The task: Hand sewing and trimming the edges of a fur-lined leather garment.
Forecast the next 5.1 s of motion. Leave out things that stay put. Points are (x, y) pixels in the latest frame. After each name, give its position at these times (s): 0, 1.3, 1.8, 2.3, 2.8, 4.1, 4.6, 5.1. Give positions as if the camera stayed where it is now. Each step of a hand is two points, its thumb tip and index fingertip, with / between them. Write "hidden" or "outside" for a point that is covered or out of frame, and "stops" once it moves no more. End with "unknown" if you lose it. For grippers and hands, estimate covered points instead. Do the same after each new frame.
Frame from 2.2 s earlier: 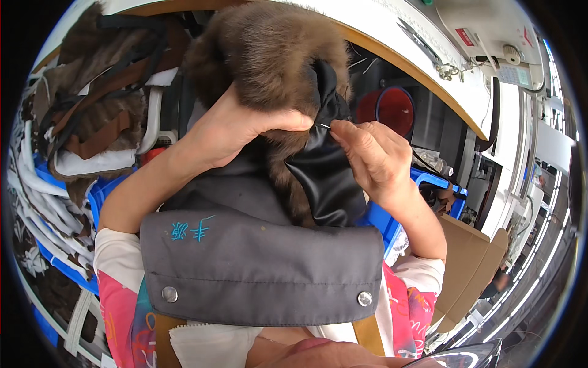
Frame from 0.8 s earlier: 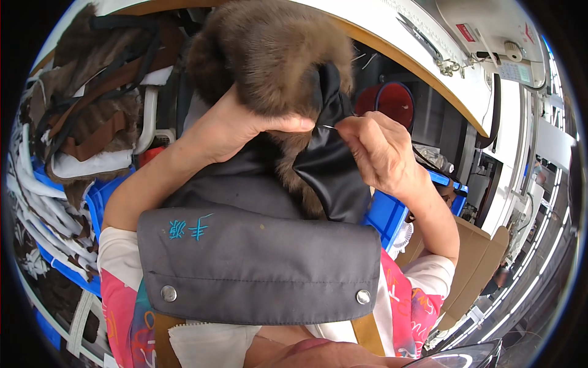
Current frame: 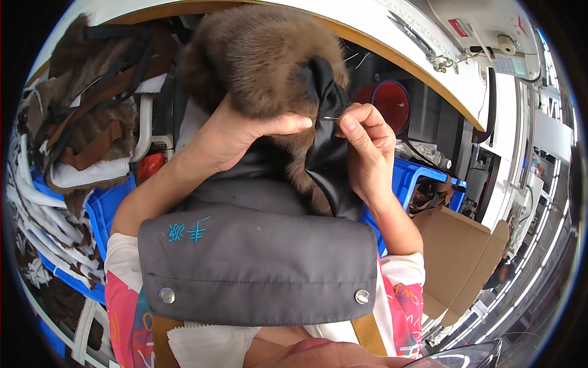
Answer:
brown fur hat with black lining: (280, 97) (305, 89) (305, 88) (309, 88) (305, 88) (296, 87) (296, 89) (294, 91)
metal thread snips: (414, 38) (435, 33) (431, 75) (422, 78) (417, 73) (374, 62) (368, 116) (370, 127)
sewing needle: (331, 119) (345, 109) (356, 110) (363, 112) (363, 112) (351, 116) (338, 121) (342, 121)
left hand: (301, 122)/(303, 90) (306, 112)/(301, 77) (319, 116)/(308, 70) (328, 116)/(310, 63) (325, 116)/(311, 60) (326, 121)/(307, 62) (321, 120)/(316, 89) (326, 122)/(307, 73)
right hand: (345, 119)/(344, 127) (431, 39)/(427, 38) (453, 67)/(400, 41) (446, 73)/(393, 48) (437, 65)/(383, 47) (376, 56)/(342, 68) (348, 126)/(353, 119) (353, 124)/(353, 121)

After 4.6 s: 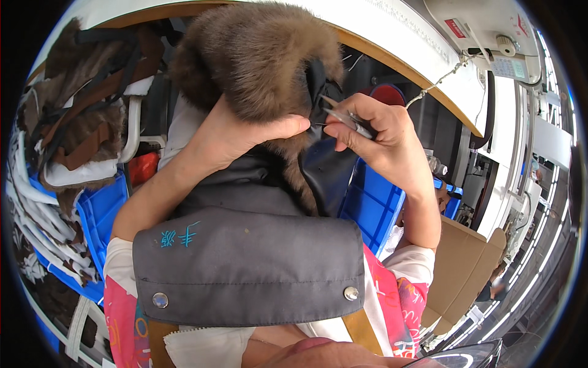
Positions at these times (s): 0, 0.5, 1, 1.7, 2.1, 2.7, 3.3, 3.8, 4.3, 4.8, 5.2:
metal thread snips: (349, 120) (350, 131) (358, 114) (398, 85) (406, 89) (400, 89) (394, 86) (388, 83) (363, 79) (351, 76) (346, 77)
sewing needle: (321, 125) (324, 125) (321, 126) (341, 124) (344, 124) (343, 124) (343, 124) (343, 125) (334, 125) stops
left hand: (300, 124)/(297, 91) (305, 126)/(290, 74) (303, 127)/(301, 97) (306, 120)/(305, 77) (306, 121)/(302, 75) (314, 123)/(298, 63) (313, 123)/(299, 66) (310, 123)/(300, 66) (309, 125)/(304, 78) (302, 125)/(305, 79) (304, 126)/(307, 76)
right hand: (330, 130)/(336, 123) (335, 128)/(336, 125) (335, 128)/(334, 129) (440, 73)/(382, 60) (446, 80)/(386, 66) (427, 80)/(376, 69) unknown

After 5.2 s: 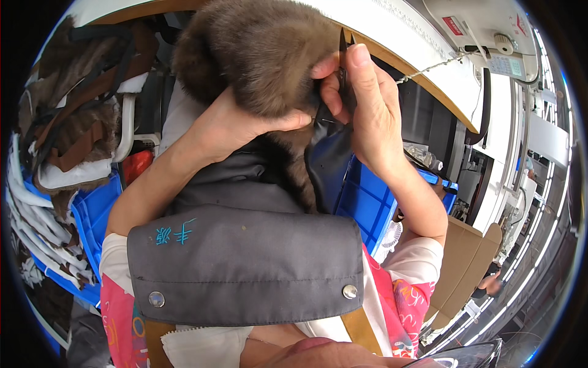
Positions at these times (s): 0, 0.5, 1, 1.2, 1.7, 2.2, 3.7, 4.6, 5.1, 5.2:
metal thread snips: (345, 72) (344, 76) (343, 91) (342, 92) (361, 94) (347, 128) (406, 98) (397, 92) (376, 82) (374, 82)
sewing needle: (332, 121) (335, 127) (335, 127) (335, 127) (340, 127) (314, 127) (337, 123) (336, 124) (325, 125) (324, 125)
left hand: (302, 121)/(304, 72) (304, 118)/(305, 71) (307, 123)/(312, 72) (306, 122)/(312, 77) (305, 126)/(305, 77) (296, 128)/(294, 92) (302, 127)/(302, 78) (305, 121)/(299, 68) (301, 122)/(300, 66) (312, 126)/(304, 64)
right hand: (364, 43)/(317, 76) (346, 44)/(315, 78) (333, 49)/(312, 83) (333, 49)/(314, 84) (351, 59)/(334, 82) (330, 133)/(338, 122) (461, 94)/(382, 73) (450, 80)/(367, 78) (415, 62)/(338, 83) (414, 59)/(334, 82)

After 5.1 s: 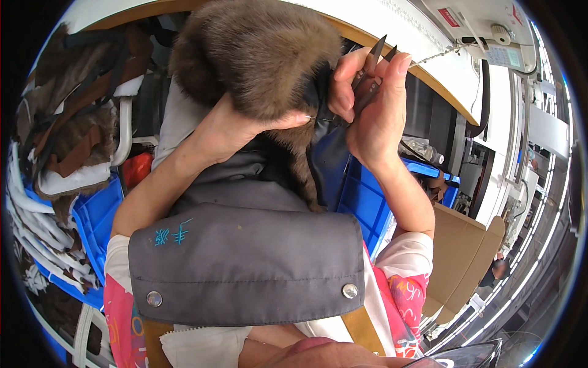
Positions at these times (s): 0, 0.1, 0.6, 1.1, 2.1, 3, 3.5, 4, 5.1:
brown fur hat with black lining: (273, 88) (273, 88) (272, 89) (273, 89) (274, 94) (388, 307) (236, 93) (229, 54) (264, 110)
metal thread snips: (371, 74) (369, 73) (358, 82) (369, 85) (407, 26) (406, 32) stops
sewing needle: (322, 120) (320, 119) (308, 117) (305, 117) (305, 117) hidden hidden hidden (284, 115)
left hand: (297, 119)/(295, 62) (309, 121)/(299, 59) (301, 118)/(300, 69) (298, 120)/(296, 73) (288, 120)/(292, 94) (219, 3)/outside (154, 87)/(141, 52) (214, 42)/outside (293, 102)/(269, 90)
right hand: (411, 53)/(333, 77) (409, 49)/(328, 76) (394, 63)/(317, 79) (411, 74)/(330, 82) (394, 14)/(406, 21) (521, 310)/(540, 310) (358, 62)/(352, 33) (301, 103)/(300, 81) (331, 104)/(321, 58)

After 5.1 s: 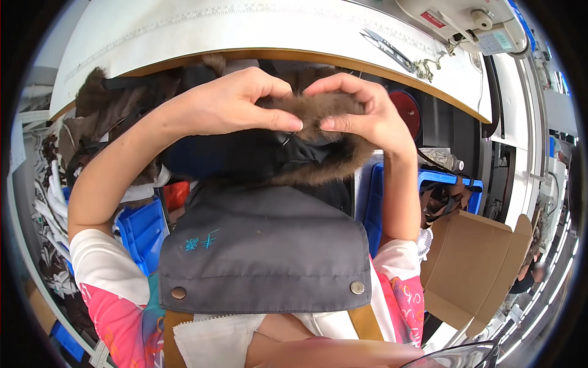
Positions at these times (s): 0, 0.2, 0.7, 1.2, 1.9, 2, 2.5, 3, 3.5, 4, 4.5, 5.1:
sewing needle: (287, 141) (286, 130) (290, 125) (288, 133) (287, 152) (286, 152) (289, 157) (292, 162) (300, 154) (298, 161) (304, 147) (306, 142)
left hand: (291, 130)/(274, 122) (293, 112)/(275, 114) (301, 108)/(287, 117) (300, 106)/(271, 113) (305, 127)/(284, 127) (304, 123)/(283, 124) (294, 122)/(320, 89) (294, 133)/(316, 98) (300, 129)/(318, 97) (296, 132)/(316, 98) (297, 127)/(315, 93) (298, 127)/(314, 96)
right hand: (323, 127)/(310, 91) (329, 145)/(338, 139) (307, 130)/(302, 119) (301, 140)/(301, 131) (296, 148)/(294, 151) (297, 145)/(293, 148) (295, 146)/(298, 147) (299, 150)/(300, 156) (312, 136)/(310, 141) (304, 148)/(309, 155) (314, 131)/(312, 138) (317, 125)/(313, 133)

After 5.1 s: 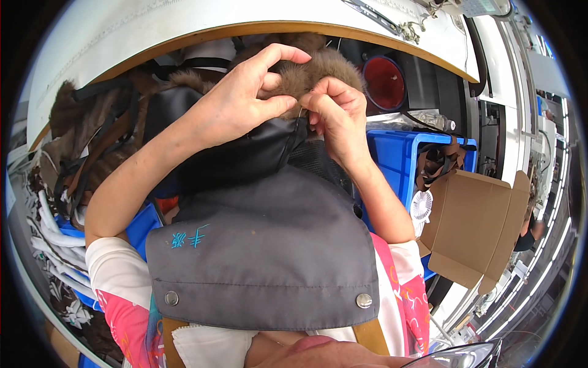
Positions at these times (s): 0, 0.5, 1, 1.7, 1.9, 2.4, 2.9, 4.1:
sewing needle: (300, 115) (292, 124) (301, 102) (296, 102) (296, 103) (299, 99) hidden hidden
left hand: (289, 100)/(302, 65) (284, 97)/(296, 63) (285, 96)/(299, 68) (289, 103)/(291, 95) (287, 102)/(297, 92) (295, 102)/(302, 90) (284, 108)/(296, 80) (288, 110)/(301, 68)
right hand: (309, 95)/(305, 104) (298, 108)/(301, 118) (309, 88)/(308, 96) (304, 97)/(298, 98) (307, 98)/(299, 99) (307, 98)/(302, 101) (299, 106)/(301, 117) (299, 105)/(301, 114)

